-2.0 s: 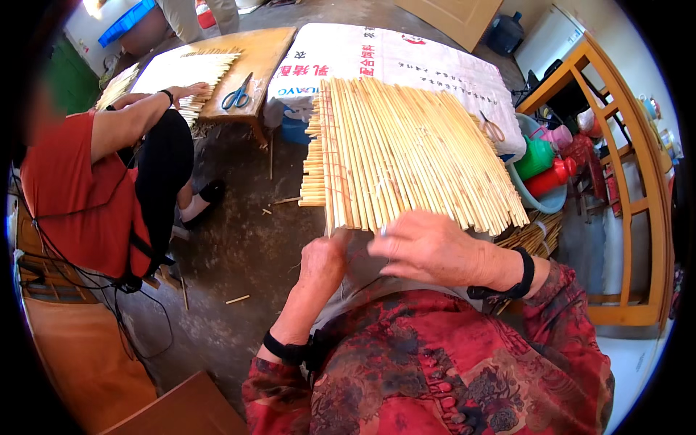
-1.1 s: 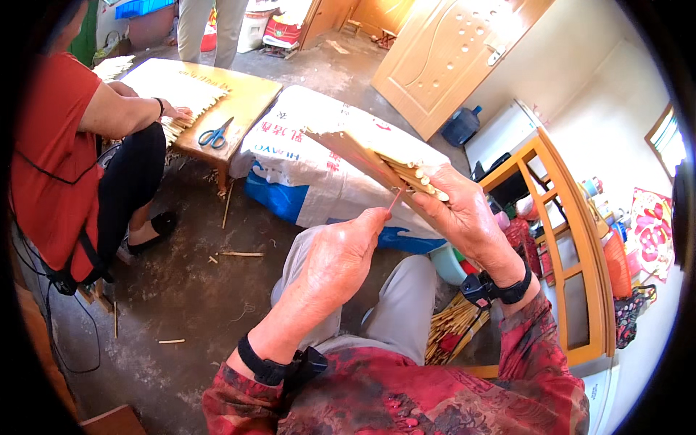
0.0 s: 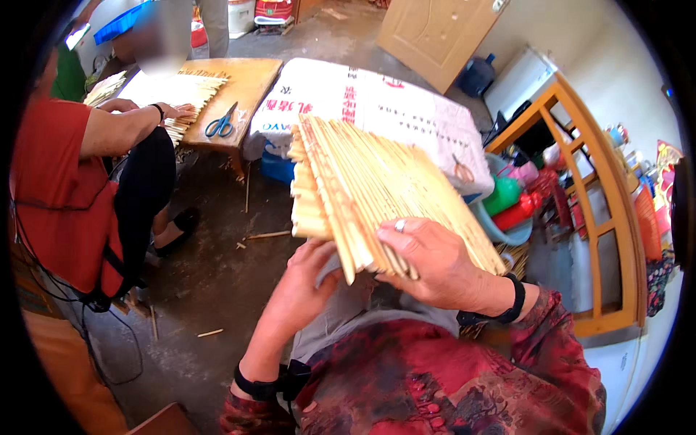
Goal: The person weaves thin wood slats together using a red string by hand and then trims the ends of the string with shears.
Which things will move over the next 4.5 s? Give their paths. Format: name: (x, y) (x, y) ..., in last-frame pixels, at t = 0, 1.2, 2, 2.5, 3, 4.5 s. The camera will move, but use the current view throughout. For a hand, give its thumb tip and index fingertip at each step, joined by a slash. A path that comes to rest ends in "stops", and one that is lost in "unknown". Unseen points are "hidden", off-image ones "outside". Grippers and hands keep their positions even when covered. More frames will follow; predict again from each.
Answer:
woven wood slat mat: (378, 190) (373, 182) (424, 109) (412, 110) (412, 113) (376, 183)
red string: hidden (363, 273) (395, 199) (417, 144) (421, 143) hidden
left hand: (341, 276)/(340, 249) (352, 233)/(353, 220) (412, 100)/(416, 103) (406, 110)/(408, 113) (413, 116)/(414, 115) (323, 246)/(315, 223)
right hand: (387, 275)/(385, 232) (391, 251)/(374, 214) (457, 135)/(455, 101) (450, 147)/(451, 110) (448, 152)/(450, 113) (366, 229)/(362, 224)

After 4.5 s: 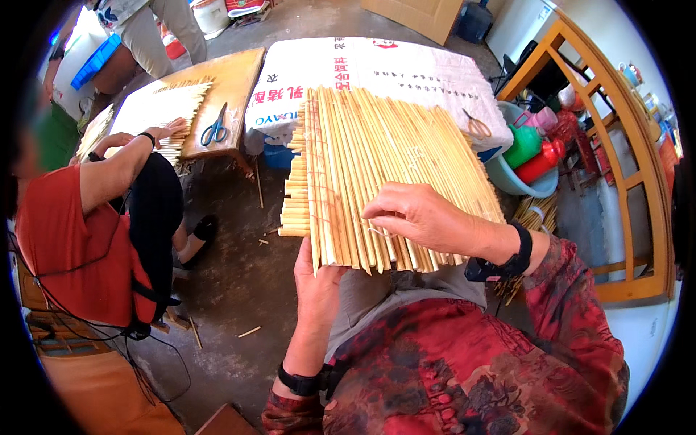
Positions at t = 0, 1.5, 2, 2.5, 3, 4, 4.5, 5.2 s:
woven wood slat mat: (381, 169) (395, 113) (497, 64) (513, 57) (487, 75) (411, 171) (405, 181) (401, 175)
red string: hidden (409, 181) (548, 190) (440, 226) (449, 177) hidden hidden hidden
left hand: (336, 247)/(325, 222) (394, 213)/(398, 210) (515, 296)/(521, 280) (374, 305)/(373, 302) (470, 100)/(467, 101) (360, 230)/(360, 212) (345, 255)/(346, 236) (353, 254)/(351, 233)
right hand: (377, 224)/(372, 217) (454, 176)/(441, 131) (547, 68)/(541, 47) (565, 68)/(557, 49) (524, 117)/(523, 85) (412, 263)/(402, 232) (386, 248)/(382, 229) (356, 239)/(358, 235)

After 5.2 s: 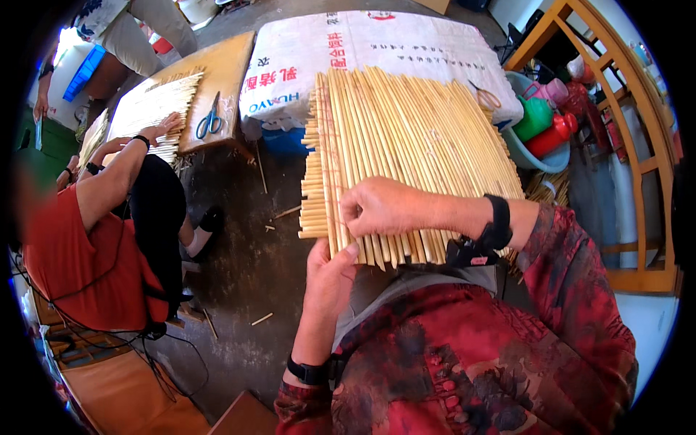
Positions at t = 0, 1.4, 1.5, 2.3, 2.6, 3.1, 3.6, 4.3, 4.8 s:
woven wood slat mat: (400, 158) (413, 166) (415, 166) (514, 43) (519, 31) (499, 36) (454, 150) (449, 178) (439, 178)
red string: hidden hidden hidden (562, 85) (599, 87) hidden hidden hidden (418, 239)
left hand: (352, 245)/(350, 222) (348, 251)/(359, 239) (349, 251)/(360, 240) (554, 141)/(559, 129) (613, 147)/(615, 131) (630, 164)/(635, 141) (463, 293)/(471, 277) (394, 300)/(405, 288) (323, 260)/(330, 250)
right hand: (354, 229)/(357, 224) (399, 234)/(403, 216) (401, 242)/(403, 217) (574, 85)/(568, 55) (584, 84)/(579, 58) (561, 128)/(560, 94) (452, 252)/(448, 223) (419, 281)/(413, 253) (456, 188)/(449, 220)

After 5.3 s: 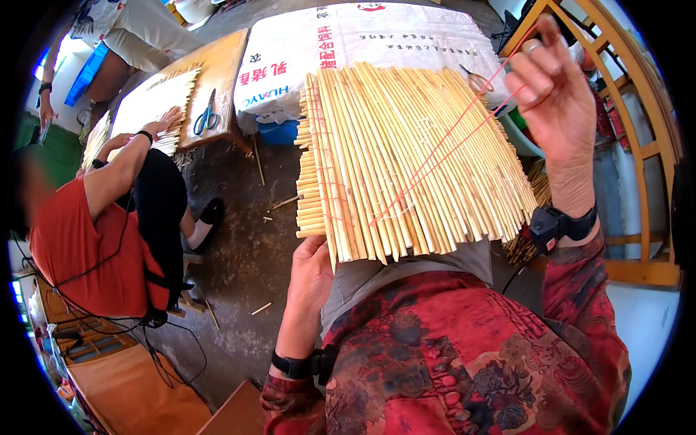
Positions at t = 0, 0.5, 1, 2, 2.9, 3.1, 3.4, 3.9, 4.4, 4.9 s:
woven wood slat mat: (405, 161) (402, 162) (400, 161) (409, 129) (521, 61) (521, 54) (503, 64) (482, 79) (495, 71) (487, 73)
red string: (446, 152) (454, 153) (436, 149) (452, 137) stops
left hand: (325, 238)/(332, 223) (340, 228)/(344, 214) (347, 223)/(355, 207) (390, 207)/(388, 185) (533, 91)/(533, 84) (538, 80)/(533, 76) (515, 86)/(512, 91) (482, 108)/(478, 113) (496, 97)/(494, 102) (488, 109)/(483, 110)
right hand: (567, 47)/(532, 15) (532, 59)/(512, 49) (461, 141)/(470, 117) (417, 265)/(401, 204) (563, 130)/(569, 90) (559, 136)/(565, 96) (536, 151)/(543, 108) (511, 165)/(517, 119) (527, 156)/(536, 110) (516, 161)/(522, 119)

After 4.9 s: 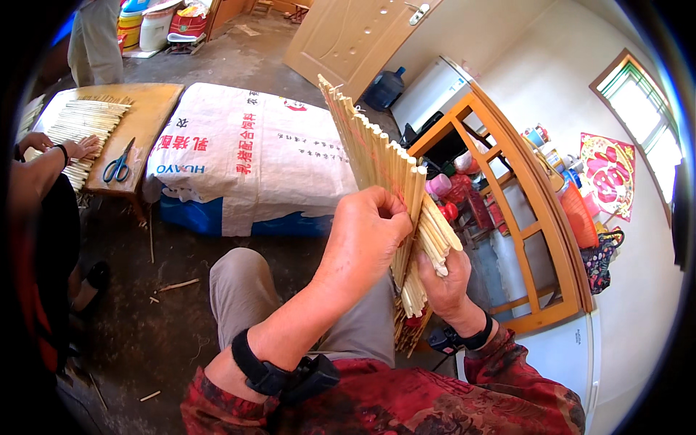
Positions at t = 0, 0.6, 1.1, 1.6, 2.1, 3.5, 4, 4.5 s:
woven wood slat mat: (391, 187) (436, 168) (432, 160) (404, 175) (394, 187) (326, 254) (324, 252) (337, 251)
left hand: (404, 218)/(399, 218) (437, 201)/(441, 192) (461, 184)/(457, 185) (408, 193)/(404, 197) (391, 203)/(390, 206) (254, 305)/(263, 297) (259, 318)/(266, 307) (252, 318)/(256, 304)
right hand: (419, 254)/(426, 223) (483, 210)/(485, 185) (471, 221)/(474, 191) (427, 231)/(434, 203) (424, 239)/(430, 206) (319, 327)/(310, 307) (331, 327)/(324, 310) (331, 308)/(323, 295)

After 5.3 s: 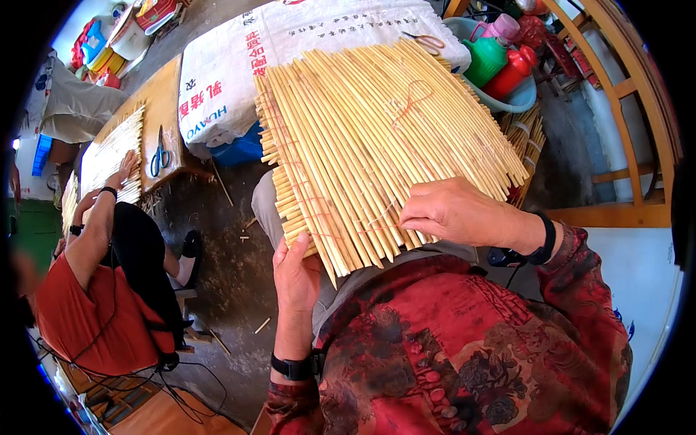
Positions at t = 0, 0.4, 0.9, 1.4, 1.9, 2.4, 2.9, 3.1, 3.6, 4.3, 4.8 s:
woven wood slat mat: (383, 147) (381, 146) (382, 148) (377, 148) (372, 146) (366, 147) (379, 136) (379, 130) (364, 99) (281, 32) (167, 3)
red string: (400, 120) (398, 122) (399, 124) (403, 112) (403, 112) (403, 112) (403, 112) (403, 112) (420, 97) (371, 42) (340, 169)
left hand: (301, 234)/(308, 215) (297, 231)/(307, 213) (295, 227)/(303, 209) (297, 226)/(306, 210) (303, 227)/(312, 211) (321, 234)/(314, 210) (336, 231)/(331, 203) (338, 233)/(330, 204) (331, 245)/(309, 207) (254, 269)/(212, 221) (204, 254)/(144, 221)
right hand: (410, 229)/(408, 222) (413, 275)/(417, 269) (387, 290)/(394, 281) (396, 181)/(393, 172) (346, 234)/(347, 226) (347, 229)/(348, 223) (365, 221)/(358, 213) (369, 219)/(361, 212) (425, 147)/(414, 123) (394, 65)/(385, 31) (441, 146)/(439, 141)

